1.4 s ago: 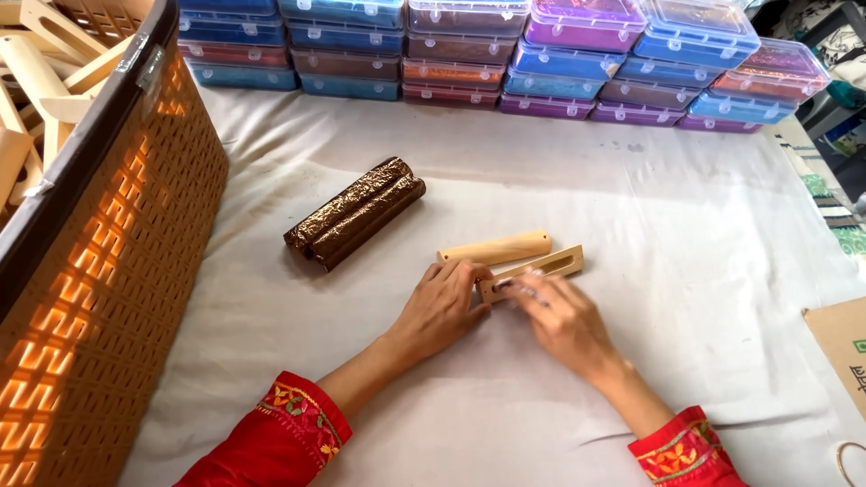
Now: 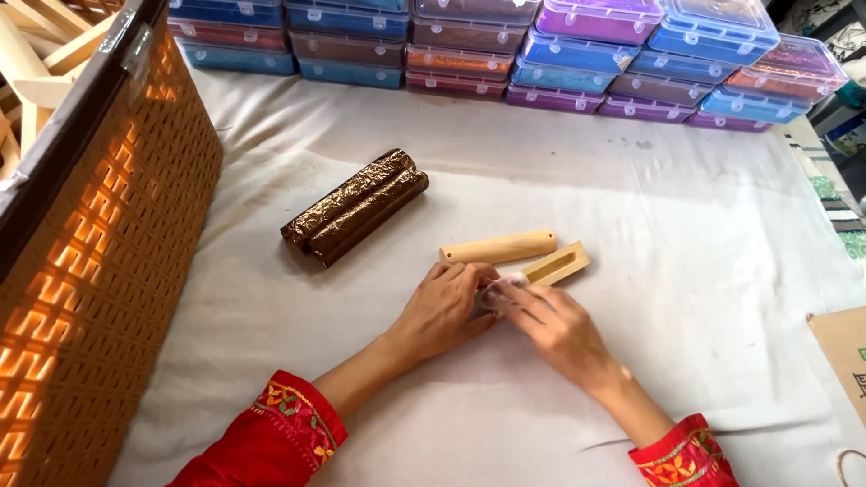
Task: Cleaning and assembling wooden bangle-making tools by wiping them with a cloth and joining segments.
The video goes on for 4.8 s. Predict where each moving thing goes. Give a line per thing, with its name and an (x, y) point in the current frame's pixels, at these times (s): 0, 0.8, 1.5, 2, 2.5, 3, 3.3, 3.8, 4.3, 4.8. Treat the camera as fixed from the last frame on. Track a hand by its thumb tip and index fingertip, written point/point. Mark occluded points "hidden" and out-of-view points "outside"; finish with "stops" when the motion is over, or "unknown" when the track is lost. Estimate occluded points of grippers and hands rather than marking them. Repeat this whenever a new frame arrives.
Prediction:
slotted wooden piece: (536, 273) (535, 282) (535, 278) (538, 277) (550, 280) (538, 294) (777, 148) (627, 210) (584, 239) (611, 242)
slotted wooden piece: (498, 248) (498, 248) (498, 248) (498, 248) (498, 248) (504, 253) (516, 265) (516, 267) (521, 263) (539, 310)
small white cloth: (501, 292) (547, 263) (562, 266) (567, 266) (586, 273) (582, 289) (791, 204) (666, 225) (590, 240) (624, 221)
left hand: (495, 311)/(490, 274) (493, 303)/(483, 286) (493, 306)/(486, 275) (495, 307)/(487, 279) (500, 301)/(509, 286) (473, 280)/(472, 250) (487, 293)/(485, 258) (489, 291)/(483, 262) (470, 263)/(460, 258) (508, 336)/(506, 300)
right hand: (540, 305)/(506, 286) (559, 288)/(539, 268) (569, 285)/(550, 261) (574, 282)/(560, 256) (566, 287)/(576, 261) (560, 317)/(576, 296) (738, 203)/(778, 186) (655, 221)/(660, 207) (574, 261)/(583, 218) (634, 235)/(610, 218)

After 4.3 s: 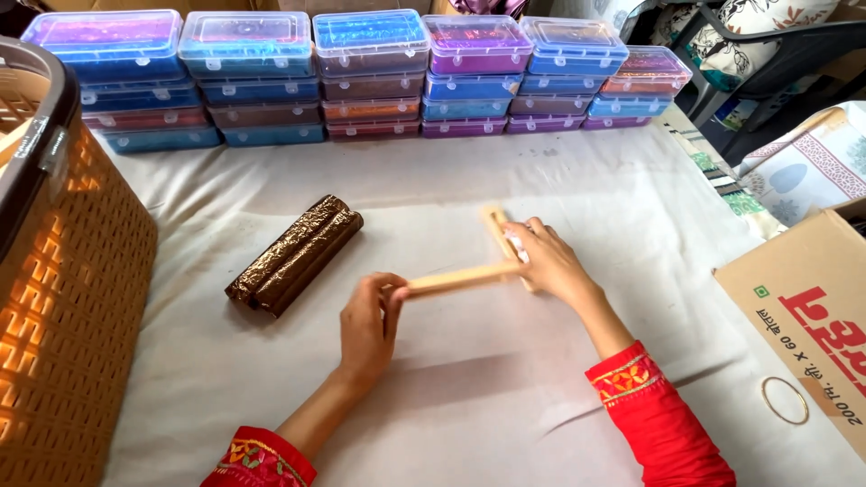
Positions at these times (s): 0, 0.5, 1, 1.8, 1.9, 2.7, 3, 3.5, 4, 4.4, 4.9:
slotted wooden piece: (511, 246) (533, 245) (538, 250) stops
slotted wooden piece: (457, 280) (483, 320) (477, 304) (471, 309) (474, 304) stops
small white cloth: (518, 246) (541, 225) (548, 219) (466, 310) (512, 285) (434, 323) (464, 312) (462, 299) (448, 322) (499, 282) (464, 305)
left hand: (408, 290)/(399, 286) (457, 350)/(449, 317) (447, 337)/(431, 309) (445, 335)/(423, 305) (443, 337)/(422, 306) (438, 335)/(423, 298) (442, 338)/(425, 301) (442, 333)/(425, 299) (442, 336)/(425, 303) stops
right hand: (508, 268)/(508, 228) (551, 235)/(528, 224) (549, 222)/(539, 208) (475, 312)/(469, 303) (498, 295)/(494, 288) (462, 323)/(450, 316) (470, 315)/(469, 309) (474, 309)/(469, 304) (463, 322)/(457, 315) (497, 292)/(498, 290) (486, 302)/(473, 297)

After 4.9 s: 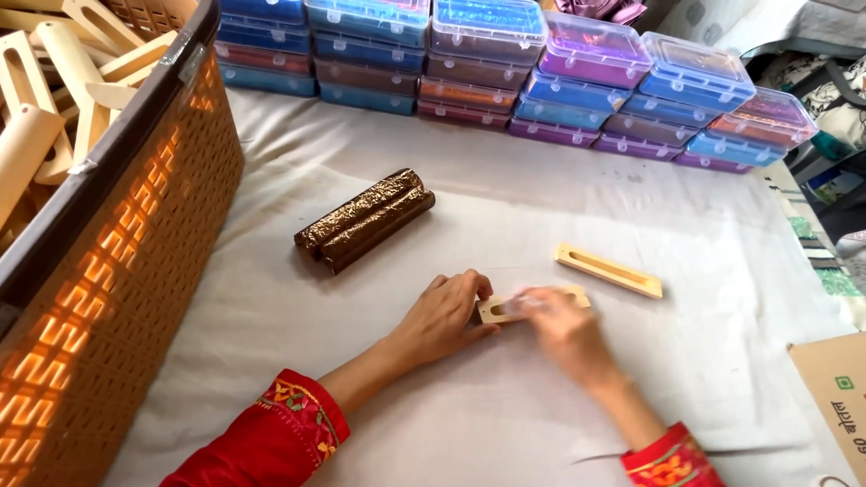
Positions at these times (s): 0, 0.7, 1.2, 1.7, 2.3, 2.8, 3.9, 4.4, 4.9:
small white cloth: (522, 306) (496, 313) (508, 316) (559, 299) (525, 314) (560, 306) (537, 302) (563, 292) (578, 287)
left hand: (497, 330)/(483, 296) (494, 330)/(485, 294) (495, 333)/(487, 295) (500, 333)/(485, 296) (498, 328)/(489, 290) (492, 308)/(485, 285) (494, 323)/(483, 299) stops
right hand: (545, 309)/(534, 301) (504, 329)/(503, 314) (502, 333)/(514, 314) (539, 304)/(555, 304) (528, 315)/(533, 305) (555, 307)/(547, 299) (544, 313)/(532, 288) (563, 308)/(550, 290) (578, 303)/(565, 287)

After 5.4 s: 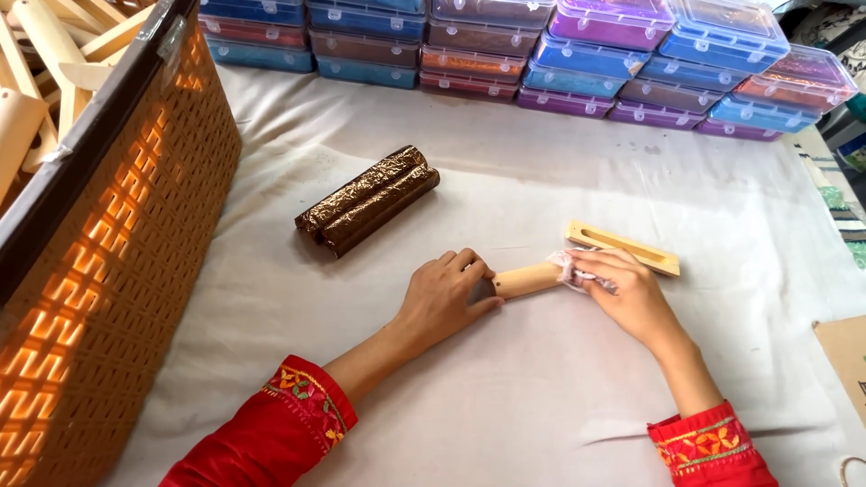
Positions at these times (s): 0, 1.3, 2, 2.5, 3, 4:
small white cloth: (570, 268) (522, 274) (515, 276) (507, 275) stops
right hand: (579, 288)/(562, 263) (540, 297)/(523, 272) (535, 299)/(510, 272) (533, 305)/(500, 279) (545, 294)/(511, 271) (534, 297)/(507, 275)

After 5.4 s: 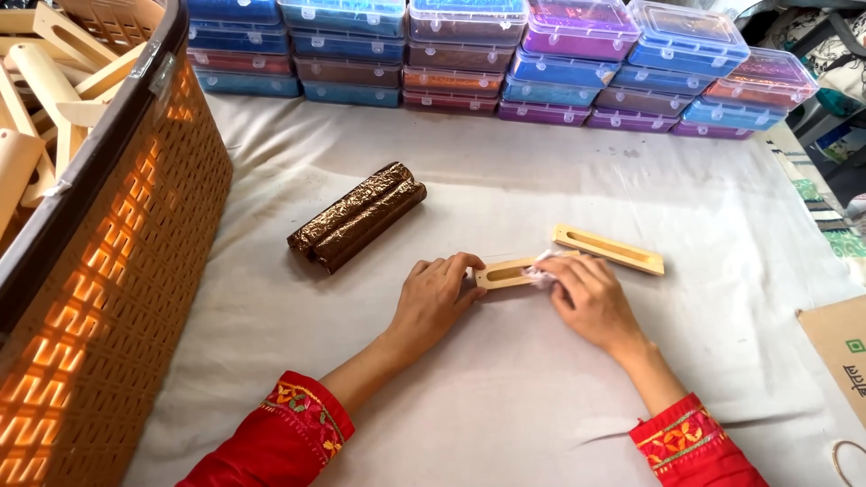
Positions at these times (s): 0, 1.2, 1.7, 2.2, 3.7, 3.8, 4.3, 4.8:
small white cloth: (547, 268) (553, 277) (520, 289) (560, 271) (554, 277) (572, 278) (532, 290) (535, 287)
right hand: (548, 291)/(535, 267) (558, 283)/(542, 268) (530, 304)/(514, 292) (553, 286)/(544, 276) (549, 291)/(536, 285) (563, 280)/(554, 280) (526, 303)/(517, 275) (547, 293)/(530, 279)

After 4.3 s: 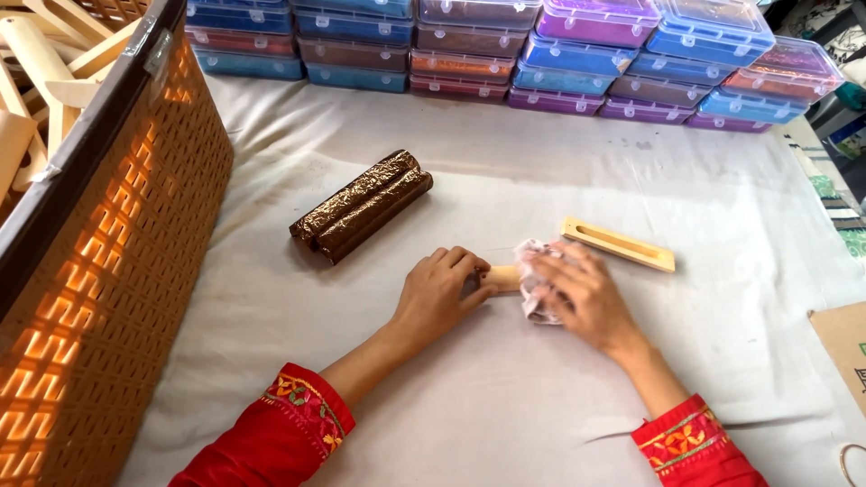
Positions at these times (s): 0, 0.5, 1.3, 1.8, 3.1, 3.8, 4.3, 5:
slotted wooden piece: (532, 279) (533, 278) (540, 277) (543, 276) (534, 274) (556, 263) (540, 270) (540, 271)
small white cloth: (540, 281) (542, 278) (510, 299) (519, 304) (566, 280) (510, 289) (279, 158) (248, 222)
left hand: (486, 286)/(480, 270) (492, 295)/(483, 269) (497, 310)/(501, 271) (493, 300)/(500, 262) (494, 303)/(497, 263) (486, 282)/(493, 262) (268, 135)/(265, 137) (477, 276)/(468, 246)
right hand: (533, 295)/(525, 266) (555, 285)/(537, 270) (524, 305)/(517, 289) (501, 325)/(514, 284) (558, 288)/(546, 278) (525, 285)/(533, 256) (518, 291)/(519, 249) (582, 255)/(585, 226)

